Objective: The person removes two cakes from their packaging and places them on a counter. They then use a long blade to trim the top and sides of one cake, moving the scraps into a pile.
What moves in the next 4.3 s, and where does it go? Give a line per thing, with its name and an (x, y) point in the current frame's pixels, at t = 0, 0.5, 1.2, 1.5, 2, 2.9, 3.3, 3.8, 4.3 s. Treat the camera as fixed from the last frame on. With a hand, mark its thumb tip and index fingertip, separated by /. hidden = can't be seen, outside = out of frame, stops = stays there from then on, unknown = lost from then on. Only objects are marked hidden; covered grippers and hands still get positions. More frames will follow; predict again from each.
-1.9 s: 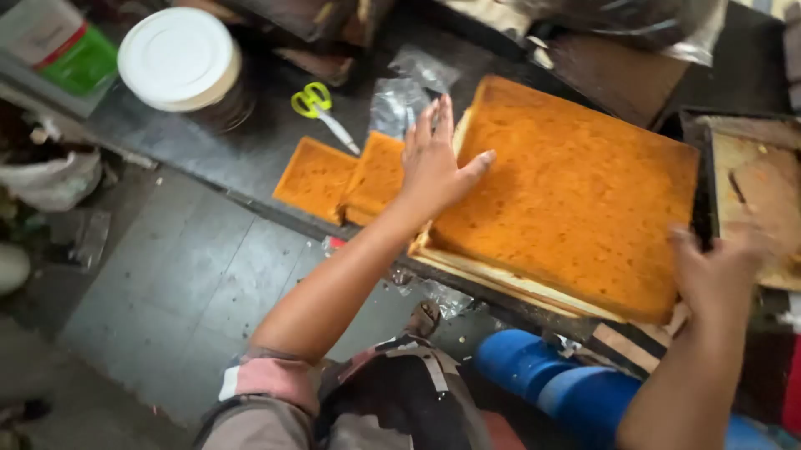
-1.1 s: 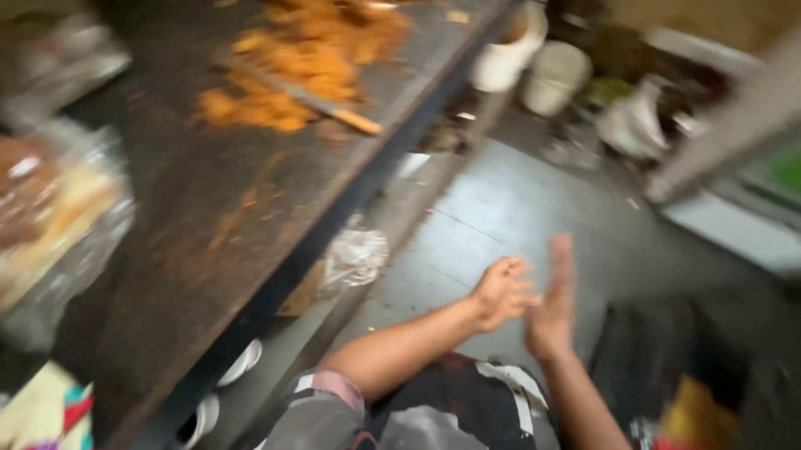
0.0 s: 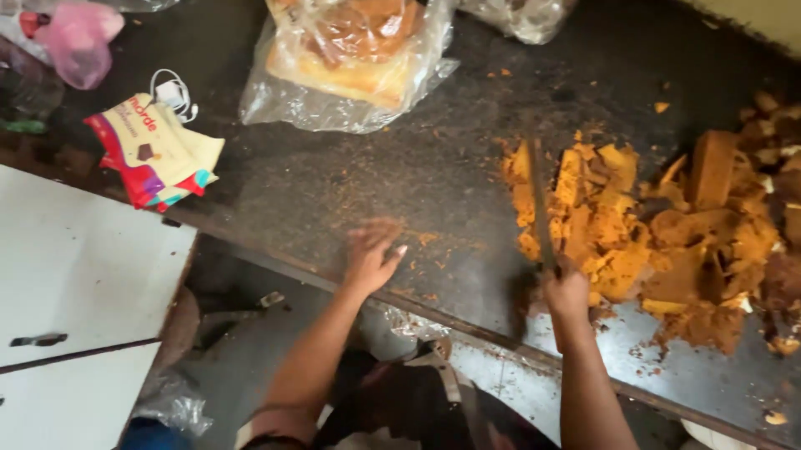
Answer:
long knife with wooden handle: (542, 210) (428, 232) (719, 266) hidden hidden (724, 273) (724, 273) (724, 273) hidden
pile of orange cake scraps: (607, 225) (607, 225) (773, 284) (751, 266) stops
clear plastic cake bag: (519, 18) (519, 18) (519, 18) (519, 18) outside (593, 157) (617, 202) (601, 254) (638, 296)
dark brown rectangular cake: hidden hidden outside outside outside (616, 153) (643, 202) (628, 260) (628, 260)
left hand: (396, 247)/(381, 223) (395, 220)/(383, 197) (535, 204)/(516, 173) (524, 202)/(502, 171) (514, 190)/(489, 162) (519, 184)/(508, 157) (572, 281)/(594, 259) (582, 240)/(593, 233) (652, 396)/(682, 377)
right hand: (540, 268)/(543, 265) (463, 292)/(465, 292) (705, 285)/(709, 293) (642, 197)/(651, 191) (547, 49)/(551, 56) (568, 251)/(573, 244) (575, 302)/(577, 302) (605, 359)/(609, 354) (621, 380)/(646, 366)

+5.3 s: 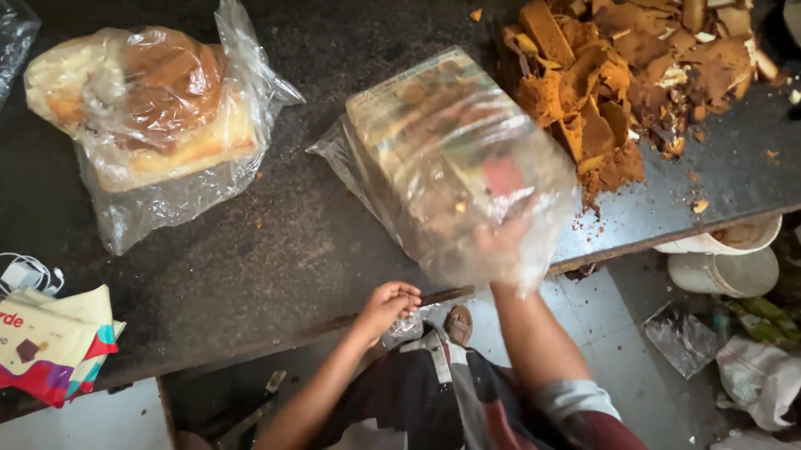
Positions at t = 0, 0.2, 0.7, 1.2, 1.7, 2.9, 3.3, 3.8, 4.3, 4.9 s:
clear plastic cake bag: (453, 175) (456, 169) (444, 145) (465, 182) (479, 192) (475, 182) (476, 193) (461, 195) (439, 203) (485, 189)
dark brown rectangular cake: (451, 150) (455, 146) (445, 123) (538, 271) (607, 333) (193, 276) (193, 276) (193, 276) (193, 276) (199, 259)
golden brown rectangular cake: hidden hidden hidden (442, 128) (442, 128) (436, 150) (432, 152) (423, 150) (392, 166) (455, 163)
left hand: (408, 298)/(416, 293) (399, 298)/(409, 294) (409, 308)/(420, 304) (424, 309)/(436, 305) (408, 281)/(417, 282) (157, 375)/(158, 357) (284, 297)/(277, 276) (332, 278)/(329, 258) (330, 277)/(329, 261) (307, 307)/(291, 272)
right hand: (477, 216)/(506, 173) (479, 206)/(511, 162) (466, 158)/(496, 120) (527, 213)/(555, 177) (563, 261)/(593, 224) (426, 173)/(426, 167) (434, 184)/(434, 177) (426, 230)/(423, 201) (427, 192)/(441, 160) (483, 167)/(498, 141)

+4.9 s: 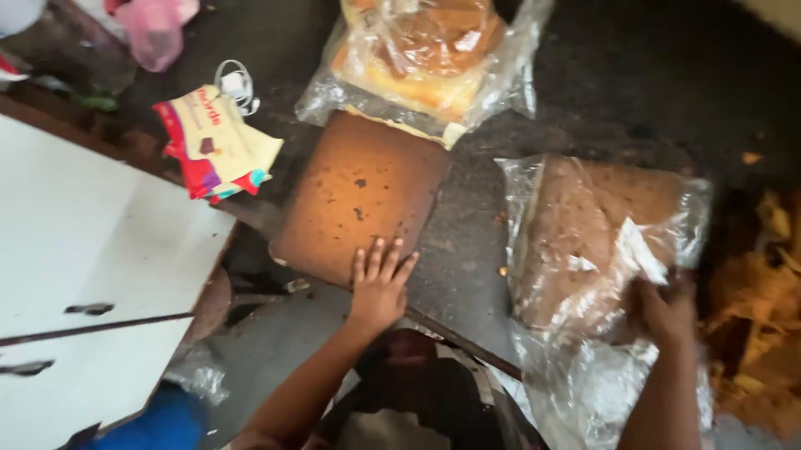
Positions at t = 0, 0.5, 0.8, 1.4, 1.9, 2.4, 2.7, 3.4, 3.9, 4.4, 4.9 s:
clear plastic cake bag: (607, 288) (517, 266) (543, 279) (536, 281) (539, 168) (550, 203) (588, 237) (560, 355) (468, 269) (283, 414) outside
dark brown rectangular cake: (363, 200) (335, 173) stops
golden brown rectangular cake: (601, 247) (532, 233) (558, 271) (537, 257) (528, 192) (538, 214) (591, 147) stops
left hand: (403, 290)/(412, 252) (430, 253)/(421, 223) (478, 320)/(470, 312) (432, 229)/(431, 227) (456, 286)/(443, 228) (486, 277)/(482, 284) (544, 383)/(535, 376) (512, 211)/(520, 199) (423, 303)/(433, 288) outside outside
right hand: (636, 277)/(669, 264) (569, 315)/(600, 308) (557, 375)/(595, 382) (510, 348)/(578, 345) (566, 281)/(603, 265) (533, 303)/(527, 292) (586, 324)/(575, 299) (606, 414)/(597, 408) (518, 361)/(515, 336) outside outside

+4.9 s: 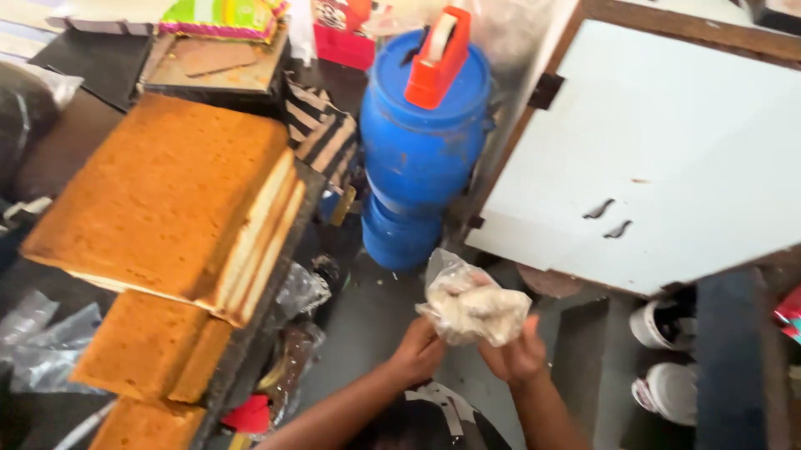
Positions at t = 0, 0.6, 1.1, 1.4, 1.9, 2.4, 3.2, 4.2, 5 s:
left hand: (448, 337)/(462, 322) (372, 292)/(372, 251) (460, 255)/(455, 231) (575, 305)/(555, 264) outside outside outside outside outside
right hand: (513, 321)/(479, 293) (470, 76)/(486, 65) (430, 140)/(433, 109) (537, 318)/(531, 268) outside outside outside outside outside

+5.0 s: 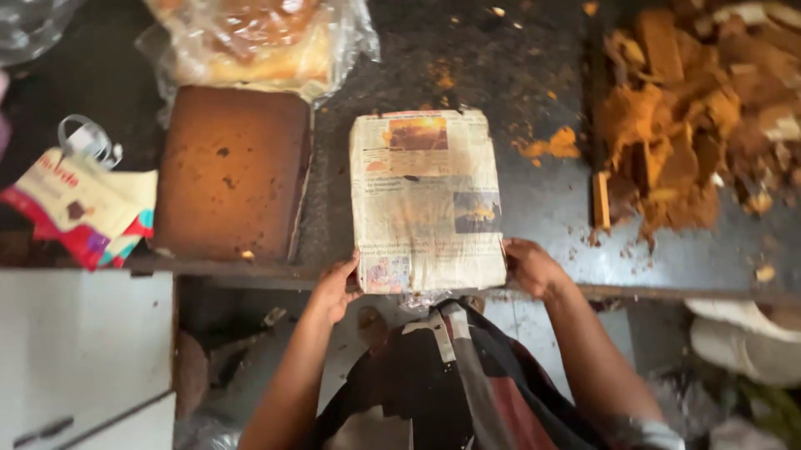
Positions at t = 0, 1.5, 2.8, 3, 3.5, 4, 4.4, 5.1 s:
golden brown rectangular cake: (425, 200) (423, 190) (423, 190) (423, 190) (427, 184) (403, 180) (394, 163) (395, 171)
newspaper cake lining: (425, 200) (423, 190) (423, 197) (422, 195) (422, 179) (692, 152) (571, 212) (413, 211)
left hand: (356, 254)/(362, 266) (438, 280)/(447, 279) (418, 282)/(420, 276) (414, 289)/(418, 272) (389, 261)/(384, 254) (337, 237)/(344, 209) (335, 233)/(335, 223) (369, 250)/(363, 251)
right hand: (505, 243)/(494, 246) (524, 248)/(520, 239) (438, 291)/(428, 274) (437, 283)/(425, 275) (459, 175)/(453, 167) outside (601, 183)/(608, 184) (398, 237)/(394, 225)

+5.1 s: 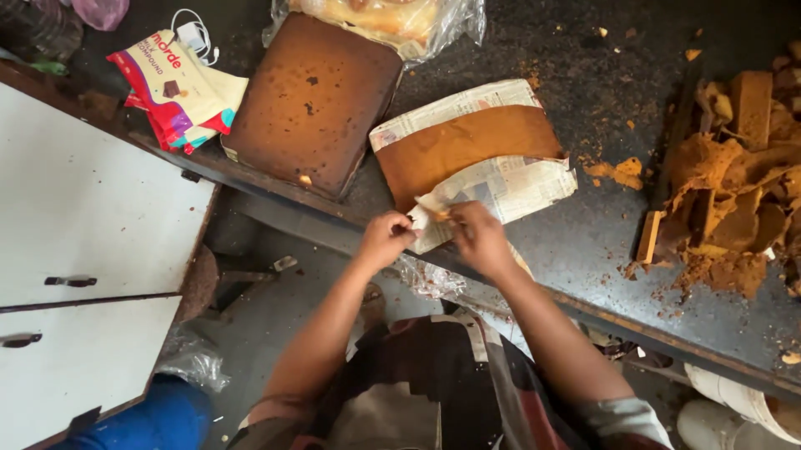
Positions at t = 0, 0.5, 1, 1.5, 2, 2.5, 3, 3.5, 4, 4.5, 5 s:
golden brown rectangular cake: (471, 160) (473, 166) (475, 172) (475, 172) (475, 172) (475, 172) (475, 172) (475, 172) (475, 172) (475, 172) (500, 183)
newspaper cake lining: (469, 206) (559, 205) (750, 322) (486, 259) (450, 281) (467, 283) (419, 278) (381, 303) (351, 308) (377, 274) (480, 311)
left hand: (417, 231)/(410, 231) (454, 260)/(452, 223) (520, 254)/(530, 234) (464, 232)/(456, 235) (419, 271)/(419, 259) (456, 293)/(453, 274) (411, 289)/(406, 279) (368, 291)/(372, 292) (330, 293)/(331, 289) (378, 240)/(381, 230) (492, 278)/(492, 270)
right hand: (453, 223)/(453, 211) (629, 242)/(643, 216) (687, 320)/(719, 304) (580, 238)/(589, 198) (559, 223)/(557, 218) (505, 288)/(491, 271) (518, 259)/(524, 244) (486, 264)/(487, 252) (509, 241)/(512, 239) (611, 236)/(607, 238) (534, 236)/(562, 219)

